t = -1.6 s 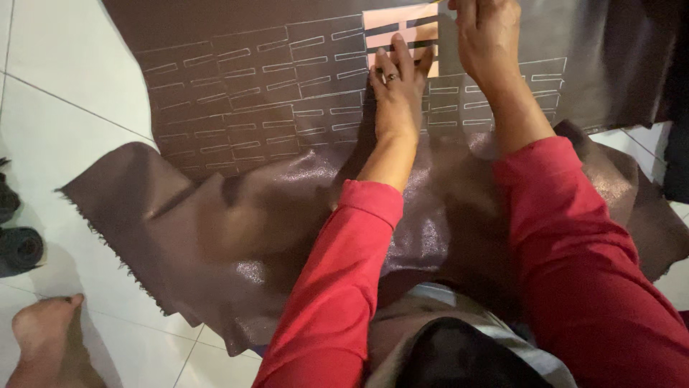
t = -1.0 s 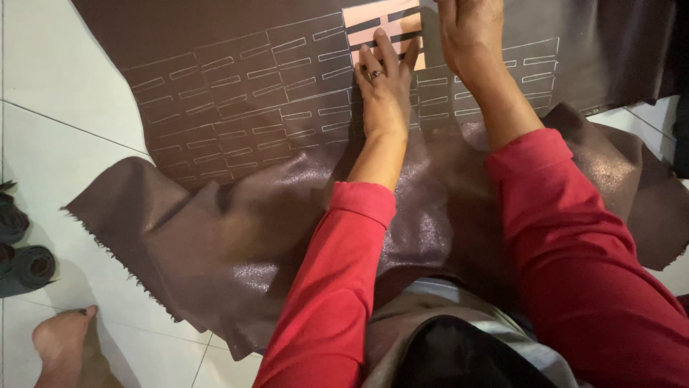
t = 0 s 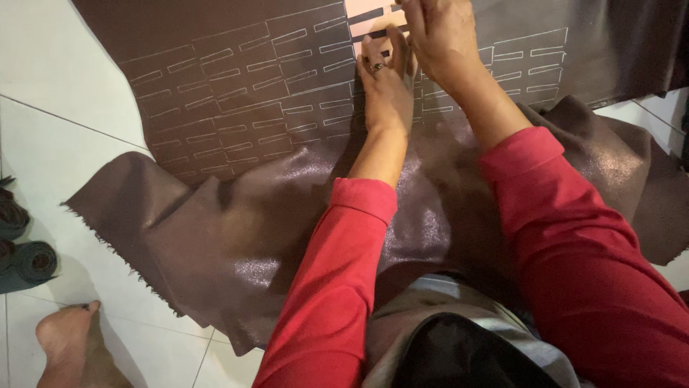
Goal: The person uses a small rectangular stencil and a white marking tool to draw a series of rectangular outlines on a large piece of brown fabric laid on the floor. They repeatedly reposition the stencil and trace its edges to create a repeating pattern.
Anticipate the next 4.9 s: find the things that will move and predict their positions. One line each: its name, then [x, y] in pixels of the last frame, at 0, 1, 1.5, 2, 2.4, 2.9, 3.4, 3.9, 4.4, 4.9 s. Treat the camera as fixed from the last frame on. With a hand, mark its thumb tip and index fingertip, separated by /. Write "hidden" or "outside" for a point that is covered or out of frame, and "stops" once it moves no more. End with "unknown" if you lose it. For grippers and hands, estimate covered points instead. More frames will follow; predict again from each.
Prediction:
thin white marking pen: hidden [434, 17] [412, 17] [389, 17] [372, 17] [391, 16] [410, 15] [430, 14] [367, 34] [392, 29]
left hand: [395, 79]/[406, 33] [393, 70]/[413, 25] [401, 75]/[407, 31] [409, 84]/[400, 43] [412, 87]/[408, 43] [402, 84]/[410, 38] [400, 76]/[414, 30] [396, 77]/[406, 36] [398, 86]/[388, 44] [402, 86]/[399, 46]
right hand: outside outside/[443, 8] outside [377, 10]/[374, 4] [386, 3]/[382, 8] [402, 1]/[403, 8] unknown

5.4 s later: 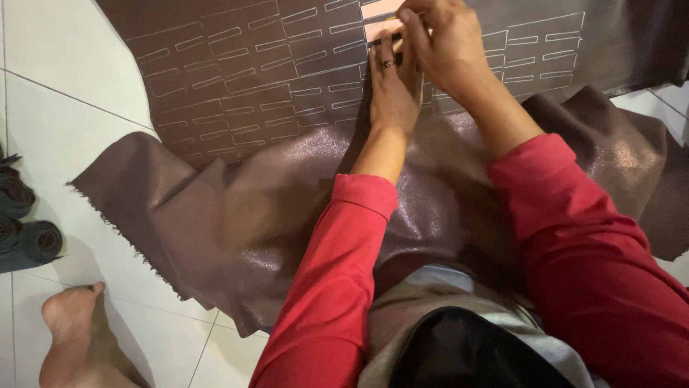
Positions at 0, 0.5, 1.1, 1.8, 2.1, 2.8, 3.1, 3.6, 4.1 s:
thin white marking pen: [395, 16] [406, 13] hidden hidden [415, 18] [439, 20] [449, 20] [446, 21] [419, 28]
left hand: [414, 74]/[417, 32] [414, 72]/[422, 30] [407, 78]/[426, 33] [407, 75]/[418, 38] [406, 80]/[425, 39] [407, 74]/[428, 33] [407, 77]/[425, 33] [408, 83]/[413, 41] [406, 87]/[416, 45]
right hand: [407, 13]/[408, 11] [415, 5]/[418, 6] outside/[464, 7] [458, 1]/[462, 16] [428, 9]/[428, 14] [467, 5]/[470, 20] [462, 8]/[469, 23] [458, 10]/[464, 23] [425, 22]/[429, 25]

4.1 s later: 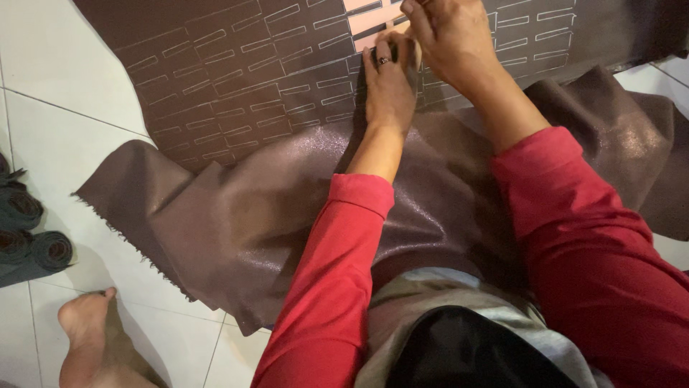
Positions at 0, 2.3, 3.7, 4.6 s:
pink slotted rectangular stencil: [379, 16] [401, 14] [383, 18] [384, 17]
thin white marking pen: [404, 13] [444, 9] [434, 11] hidden
left hand: [398, 75]/[405, 32] [391, 28]/[392, 29] [385, 62]/[398, 24] [383, 48]/[397, 27]
right hand: [409, 6]/[414, 10] [460, 0]/[460, 4] [449, 1]/[451, 9] [456, 8]/[458, 16]

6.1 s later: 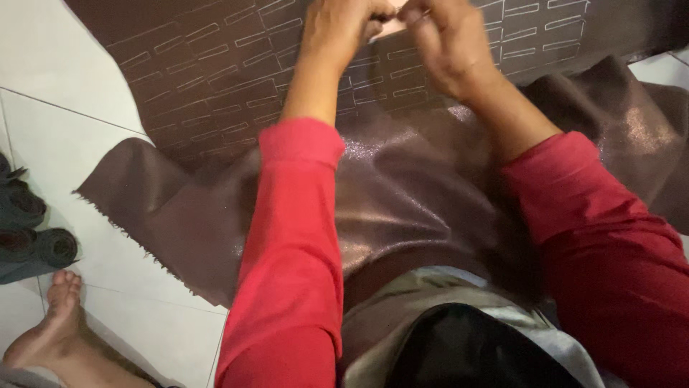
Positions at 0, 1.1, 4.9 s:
pink slotted rectangular stencil: [388, 19] outside outside
left hand: [380, 25]/[385, 9] [368, 53]/[321, 15] [447, 27]/outside
right hand: [419, 17]/[410, 19] outside outside

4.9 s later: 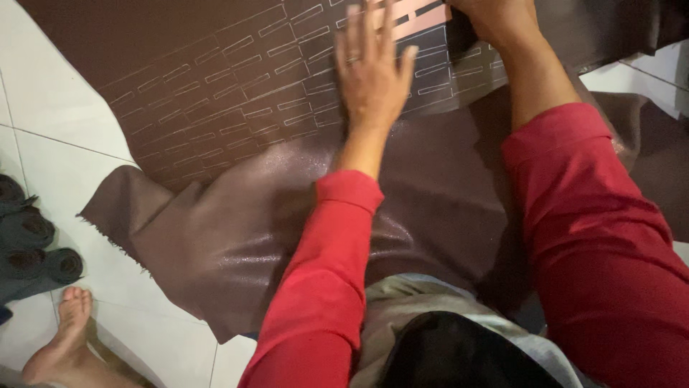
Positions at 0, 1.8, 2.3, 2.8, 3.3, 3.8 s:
pink slotted rectangular stencil: [411, 13] [411, 17] [408, 15] [411, 14] [396, 23] [398, 12]
left hand: [412, 47]/[383, 2] [452, 63]/[452, 11] [451, 76]/[438, 20] [455, 74]/[440, 18] [453, 74]/[437, 28] [458, 76]/[442, 33]

